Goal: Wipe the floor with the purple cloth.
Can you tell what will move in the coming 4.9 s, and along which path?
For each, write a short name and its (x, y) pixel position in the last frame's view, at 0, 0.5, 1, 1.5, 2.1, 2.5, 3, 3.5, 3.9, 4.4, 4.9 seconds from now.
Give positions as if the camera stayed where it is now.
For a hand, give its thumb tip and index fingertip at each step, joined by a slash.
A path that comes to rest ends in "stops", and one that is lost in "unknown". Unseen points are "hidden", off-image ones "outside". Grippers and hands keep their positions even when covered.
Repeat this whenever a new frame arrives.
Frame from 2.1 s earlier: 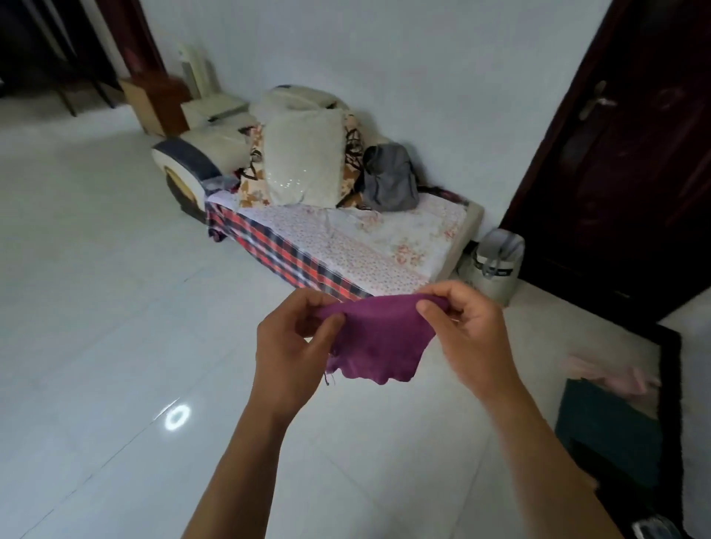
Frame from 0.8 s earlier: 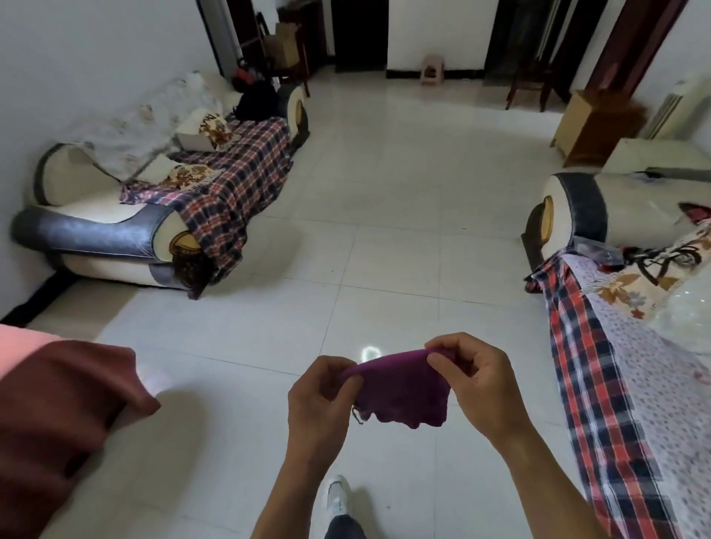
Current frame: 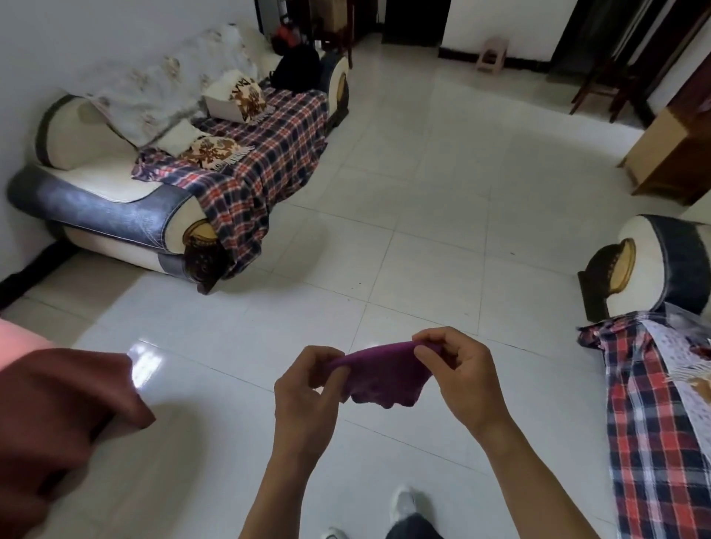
purple cloth: (386, 373) (388, 262) (333, 236) (229, 223) (242, 309) (261, 360) (277, 381) (284, 371) (284, 367) (274, 358) (280, 384)
left hand: (342, 372)/(347, 364) (355, 271)/(361, 260) (306, 247)/(309, 236) (206, 235)/(207, 224) (225, 314)/(223, 309) (248, 363)/(246, 360) (263, 381)/(264, 380) (271, 367)/(272, 366) (271, 360)/(274, 357) (263, 366)/(264, 364) (266, 389)/(267, 388)
right hand: (419, 351)/(414, 343) (410, 251)/(405, 244) (353, 226)/(347, 219) (251, 217)/(245, 210) (257, 305)/(253, 303) (273, 352)/(270, 351) (289, 372)/(285, 371) (296, 360)/(293, 360) (297, 354)/(295, 354) (288, 361)/(287, 360) (291, 380)/(291, 381)

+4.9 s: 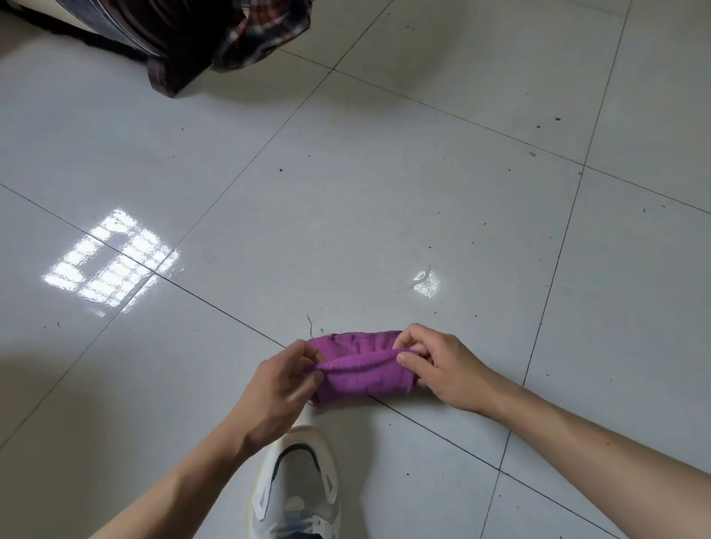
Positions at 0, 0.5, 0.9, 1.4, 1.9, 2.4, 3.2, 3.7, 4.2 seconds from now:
purple cloth: (362, 366) (356, 359) (354, 357) (370, 337) (392, 284) (393, 275) (392, 277) (397, 238) (399, 208)
left hand: (314, 373)/(320, 373) (313, 341)/(310, 326) (337, 396)/(348, 354) (349, 359)/(359, 331) (370, 305)/(382, 278) (376, 289)/(386, 267) (392, 312)/(391, 315) (408, 262)/(404, 253) (409, 215)/(407, 227)
right hand: (399, 356)/(400, 360) (386, 332)/(384, 311) (365, 387)/(374, 344) (372, 363)/(395, 329) (397, 297)/(417, 278) (393, 293)/(415, 275) (401, 324)/(415, 291) (410, 278)/(419, 244) (411, 244)/(420, 218)

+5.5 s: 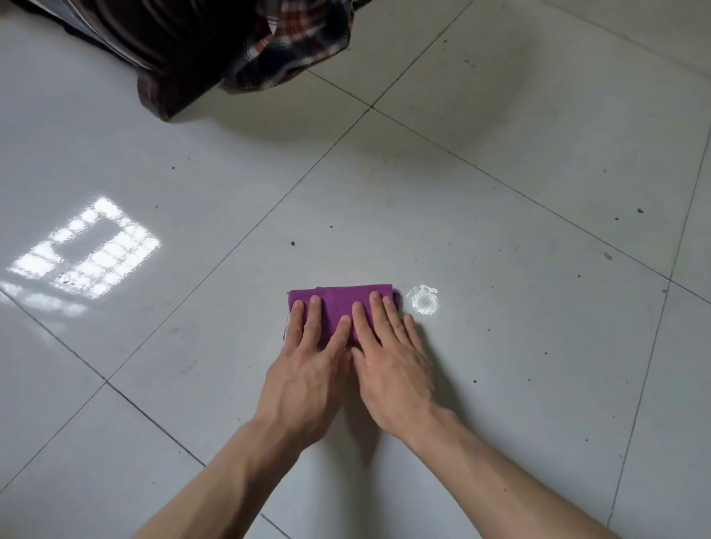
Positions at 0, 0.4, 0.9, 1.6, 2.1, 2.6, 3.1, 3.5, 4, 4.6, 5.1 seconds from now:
purple cloth: (342, 317) (385, 262) (429, 309) (356, 375) (313, 267) (318, 252) (333, 356) (338, 375) (413, 239) (435, 266) (433, 383)
left hand: (338, 357)/(339, 324) (385, 288)/(385, 259) (415, 355)/(427, 316) (346, 429)/(355, 379) (305, 304)/(313, 265) (313, 292)/(321, 258) (328, 424)/(330, 367) (329, 431)/(331, 383) (416, 261)/(409, 241) (434, 292)/(427, 267) (424, 417)/(430, 372)
right hand: (356, 346)/(362, 309) (396, 286)/(399, 255) (444, 338)/(444, 301) (367, 414)/(372, 372) (319, 286)/(325, 254) (329, 272)/(333, 236) (353, 396)/(355, 361) (355, 409)/(359, 372) (423, 261)/(429, 228) (441, 291)/(449, 256) (438, 414)/(450, 366)

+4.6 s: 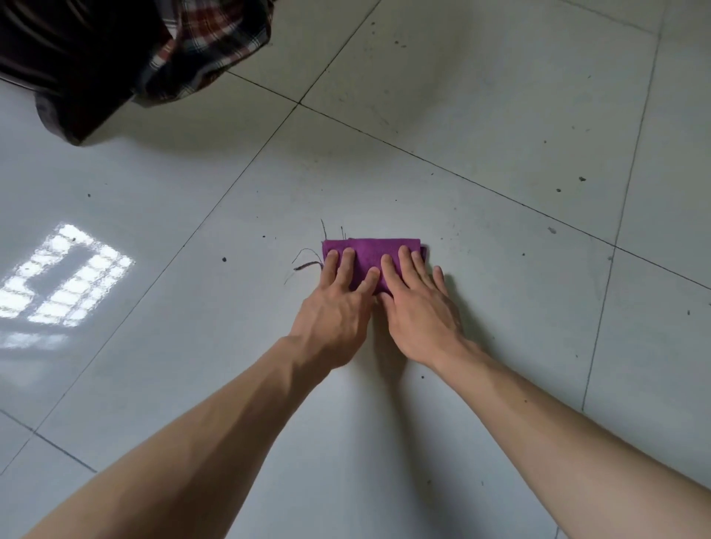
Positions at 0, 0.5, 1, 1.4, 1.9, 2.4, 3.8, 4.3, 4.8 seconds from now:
purple cloth: (373, 267) (377, 391) (366, 487) (394, 485) (421, 394) (450, 269) (268, 402) (232, 304) (255, 247)
left hand: (370, 296)/(368, 267) (368, 429)/(375, 379) outside/(368, 472) outside/(396, 499) (396, 490)/(406, 450) (436, 306)/(452, 284) (262, 457)/(273, 405) (229, 337)/(234, 300) (252, 274)/(255, 251)
right hand: (381, 292)/(388, 253) (383, 423)/(394, 370) outside/(384, 478) outside/(412, 497) (429, 427)/(441, 376) (454, 299)/(464, 259) (278, 444)/(293, 400) (240, 324)/(244, 280) (267, 269)/(270, 230)

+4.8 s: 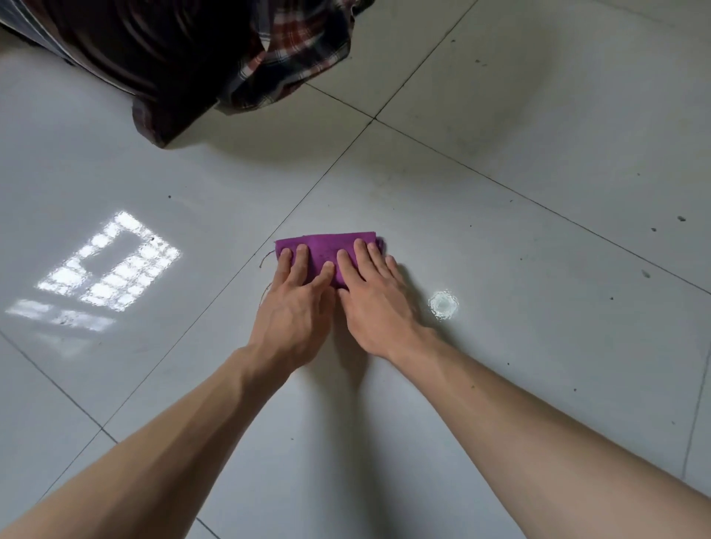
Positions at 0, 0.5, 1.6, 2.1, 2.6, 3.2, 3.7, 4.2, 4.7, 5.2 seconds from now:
purple cloth: (328, 261) (454, 247) (450, 426) (460, 508) (469, 503) (456, 493) (416, 476) (257, 418) (153, 438) (282, 450)
left hand: (324, 288)/(325, 264) (459, 273)/(447, 259) (416, 504)/(404, 477) outside (433, 468)/(442, 434) (438, 533)/(441, 466) (395, 531)/(388, 465) (226, 495)/(229, 436) (126, 512)/(133, 456) (267, 508)/(273, 464)
right hand: (339, 285)/(343, 245) (467, 272)/(471, 237) (470, 463)/(472, 407) outside/(485, 485) (509, 482)/(507, 451) (458, 528)/(465, 461) (412, 512)/(425, 445) (252, 456)/(271, 397) (151, 461)/(139, 400) (279, 467)/(284, 405)

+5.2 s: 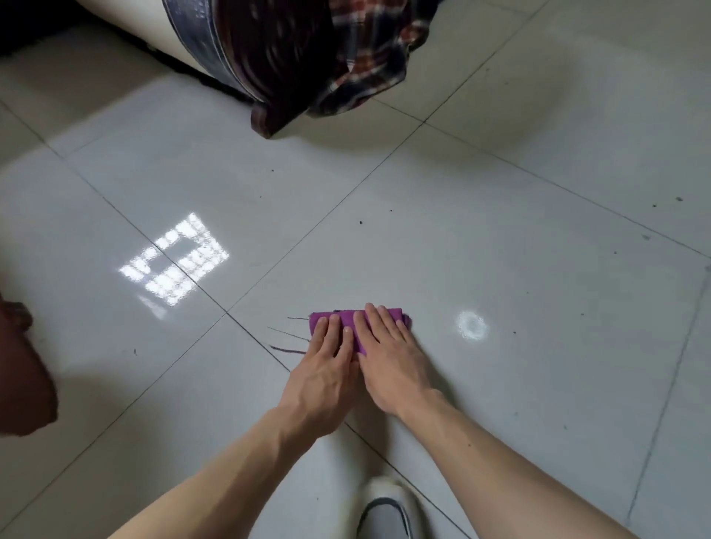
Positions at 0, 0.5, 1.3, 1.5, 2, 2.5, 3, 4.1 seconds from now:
purple cloth: (358, 335) (506, 399) (590, 375) (543, 331) (406, 275) (402, 308) (475, 377) (475, 384)
left hand: (346, 372)/(348, 349) (497, 435)/(491, 408) (575, 394)/(594, 357) (525, 351)/(545, 319) (396, 279)/(394, 276) (392, 320)/(384, 317) (457, 366)/(461, 366) (441, 368)/(438, 362)
right hand: (356, 343)/(361, 303) (502, 423)/(513, 376) (578, 395)/(601, 350) (538, 348)/(558, 304) (405, 293)/(411, 250) (410, 326)/(411, 279) (475, 386)/(483, 345) (509, 379)/(521, 367)

